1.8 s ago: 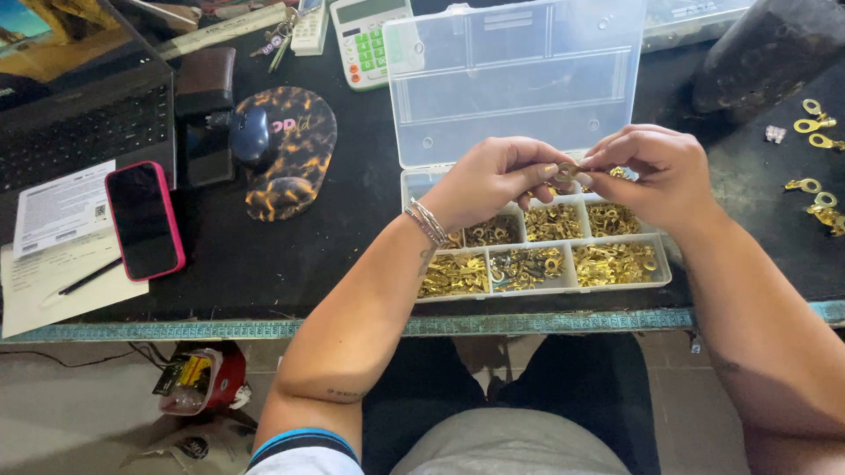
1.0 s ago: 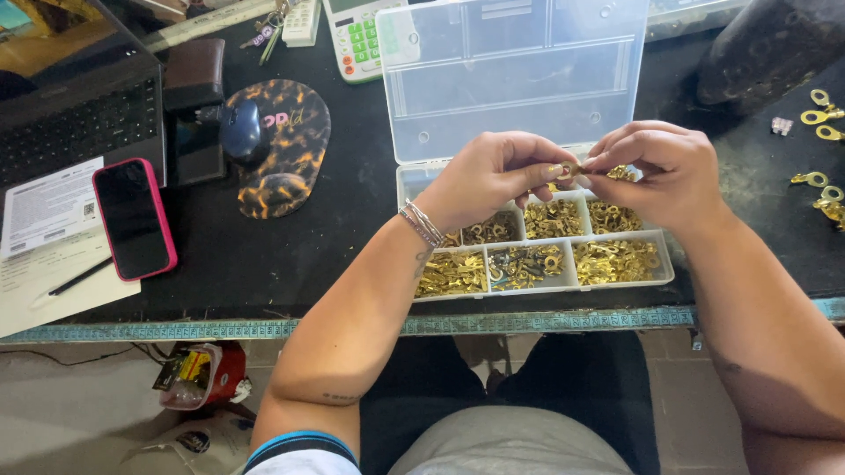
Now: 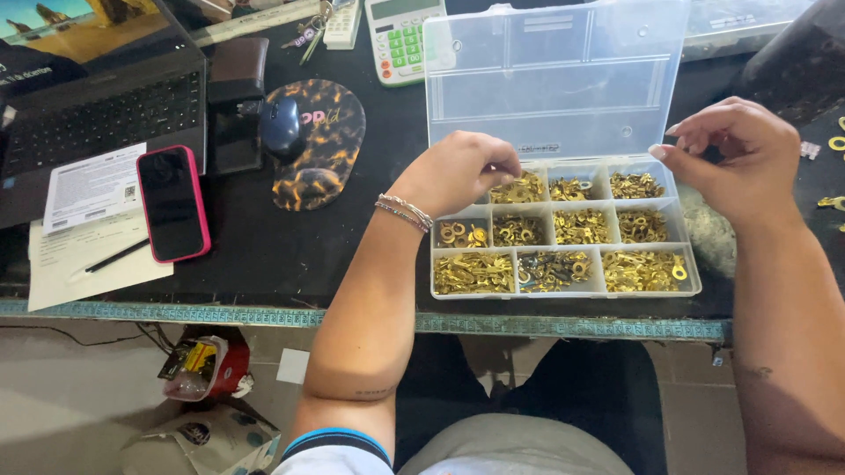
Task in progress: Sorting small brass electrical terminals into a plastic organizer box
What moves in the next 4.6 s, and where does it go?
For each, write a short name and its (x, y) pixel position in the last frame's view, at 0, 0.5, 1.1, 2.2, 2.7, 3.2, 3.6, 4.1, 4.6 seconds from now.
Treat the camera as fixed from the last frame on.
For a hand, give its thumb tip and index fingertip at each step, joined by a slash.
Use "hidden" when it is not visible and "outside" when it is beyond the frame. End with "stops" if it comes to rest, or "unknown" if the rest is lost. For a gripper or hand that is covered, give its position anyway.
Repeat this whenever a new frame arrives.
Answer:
clump of brass ring terminals: outside outside outside outside outside (729, 204) (605, 171) (562, 156) (574, 152)
tangled small brass terminals: (515, 186) (514, 179) (489, 162) hidden hidden hidden hidden hidden hidden
left hand: (507, 176)/(515, 180) (514, 171)/(517, 174) (482, 156)/(486, 151) (531, 185)/(544, 175) (538, 174)/(539, 174) (530, 144)/(529, 149) (555, 170)/(576, 142) (547, 137)/(542, 154) (466, 166)/(459, 174)
right hand: (652, 147)/(676, 134) (648, 147)/(667, 134) (646, 153)/(662, 139) (677, 135)/(686, 125) (840, 229)/outside (836, 217)/(844, 214) (619, 168)/(610, 160) (567, 145)/(564, 130) (576, 139)/(575, 123)

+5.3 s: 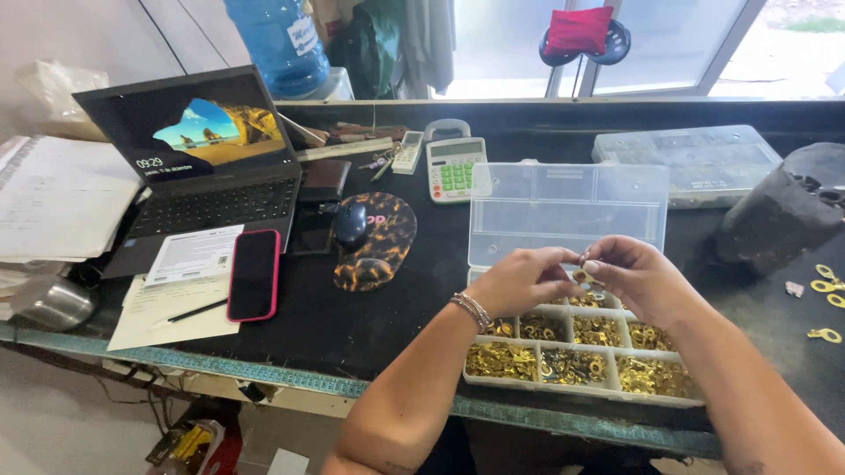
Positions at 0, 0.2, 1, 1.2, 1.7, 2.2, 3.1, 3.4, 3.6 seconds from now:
left hand: (579, 291)/(583, 263) (566, 278)/(576, 269) (577, 289)/(573, 282) (576, 288)/(572, 283) (496, 289)/(487, 284) (579, 288)/(571, 286) (417, 228)/(399, 202) (270, 265)/(209, 255) (268, 259)/(209, 257)
right hand: (583, 269)/(583, 258) (582, 272)/(583, 261) (582, 278)/(582, 265) (583, 278)/(582, 263) (588, 274)/(592, 259) (572, 286)/(573, 265) (590, 259)/(592, 255) stops

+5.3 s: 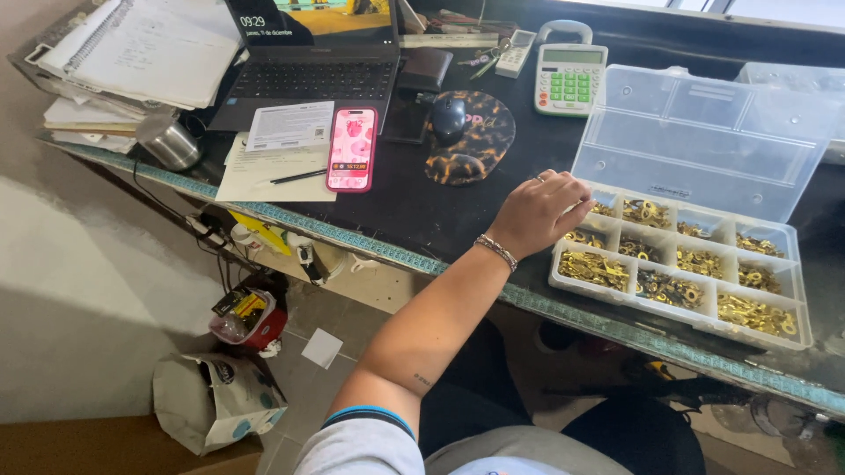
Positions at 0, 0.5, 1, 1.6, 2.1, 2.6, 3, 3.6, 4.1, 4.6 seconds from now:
brass ring terminal: hidden hidden hidden (756, 136) (724, 140) (744, 135) (719, 148) (712, 153) stops
brass ring terminal: hidden hidden hidden hidden hidden (682, 181) (668, 159) (655, 168) (618, 182) hidden
left hand: (585, 202)/(584, 197) (580, 199)/(577, 197) (623, 207)/(621, 198) (688, 207)/(678, 196) (686, 203)/(674, 205) (669, 186)/(663, 195) (659, 163)/(653, 175) (642, 174)/(634, 184) (608, 185)/(601, 190) (665, 185)/(657, 188)

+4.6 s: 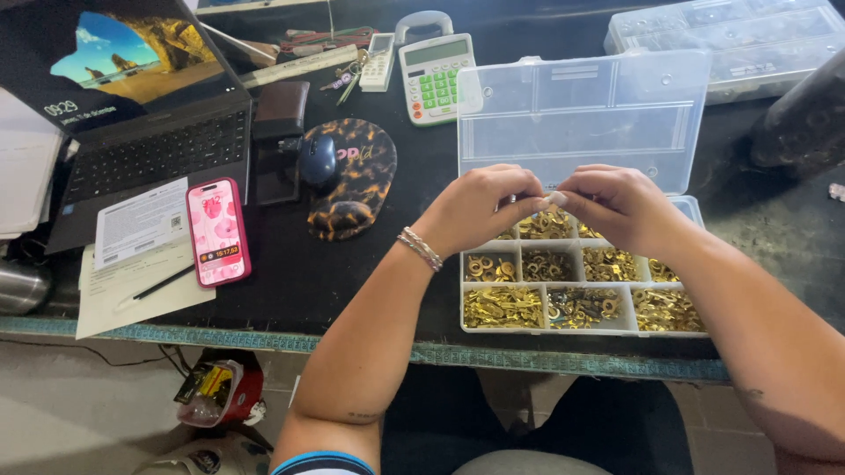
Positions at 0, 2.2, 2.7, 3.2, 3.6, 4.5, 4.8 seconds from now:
bunch of large brass ring terminals: hidden hidden hidden outside outside (593, 211) (671, 176)
left hand: (543, 202)/(539, 203) (528, 191)/(511, 191) (528, 206)/(503, 203) (529, 203)/(488, 208) (532, 206)/(486, 213) (553, 228)/(546, 225) (500, 221)/(477, 222)

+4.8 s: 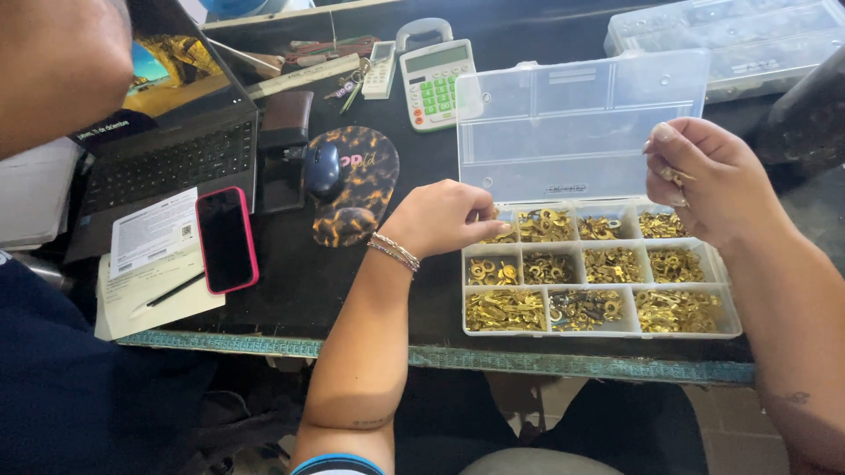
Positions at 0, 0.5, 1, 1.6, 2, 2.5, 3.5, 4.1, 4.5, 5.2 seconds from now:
bunch of large brass ring terminals: (676, 178) hidden hidden hidden (691, 164) (666, 170) (621, 180) (589, 194) (568, 203) (491, 216)
left hand: (503, 227)/(481, 228) (606, 262)/(606, 241) (499, 202)/(487, 207) (569, 247)/(552, 232) (541, 211)/(530, 203) (533, 228)/(558, 207) (547, 219)/(558, 200) (552, 208)/(554, 190) (552, 199)/(552, 186) (498, 207)/(498, 197)
right hand: (660, 129)/(651, 155) (588, 207)/(593, 212) (597, 186)/(597, 204) (605, 174)/(582, 202) (706, 157)/(707, 110) (664, 163)/(666, 110) (635, 153)/(628, 153) (578, 238)/(565, 202) (577, 222)/(582, 216) (587, 204)/(589, 211)

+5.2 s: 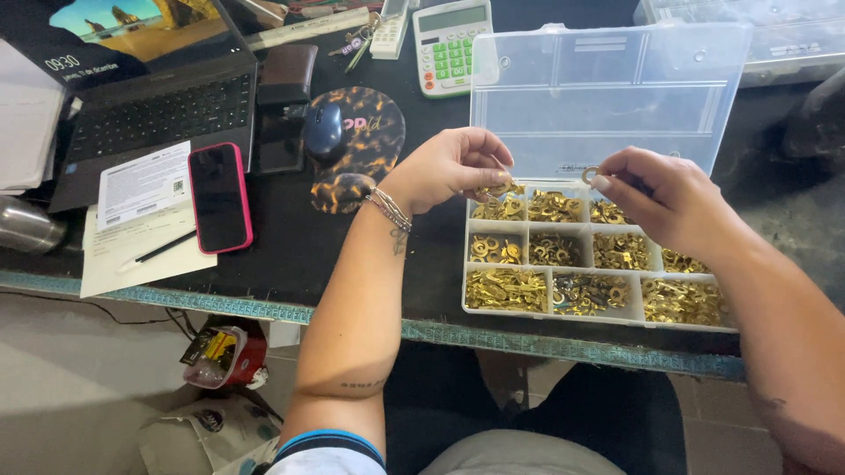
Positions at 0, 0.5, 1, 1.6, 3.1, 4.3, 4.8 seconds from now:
bunch of large brass ring terminals: (499, 189) (506, 182) (481, 191) (482, 188) hidden hidden hidden
left hand: (508, 179)/(508, 168) (509, 175)/(509, 163) (496, 189)/(484, 179) (489, 178)/(490, 168) (519, 148)/(530, 155) (509, 191)/(467, 192) (519, 165)/(521, 180)
right hand: (602, 182)/(602, 190) (596, 190)/(596, 195) (592, 198)/(590, 198) (591, 203)/(590, 203) (531, 143)/(540, 143) (724, 118)/(700, 129) (684, 132)/(658, 145)

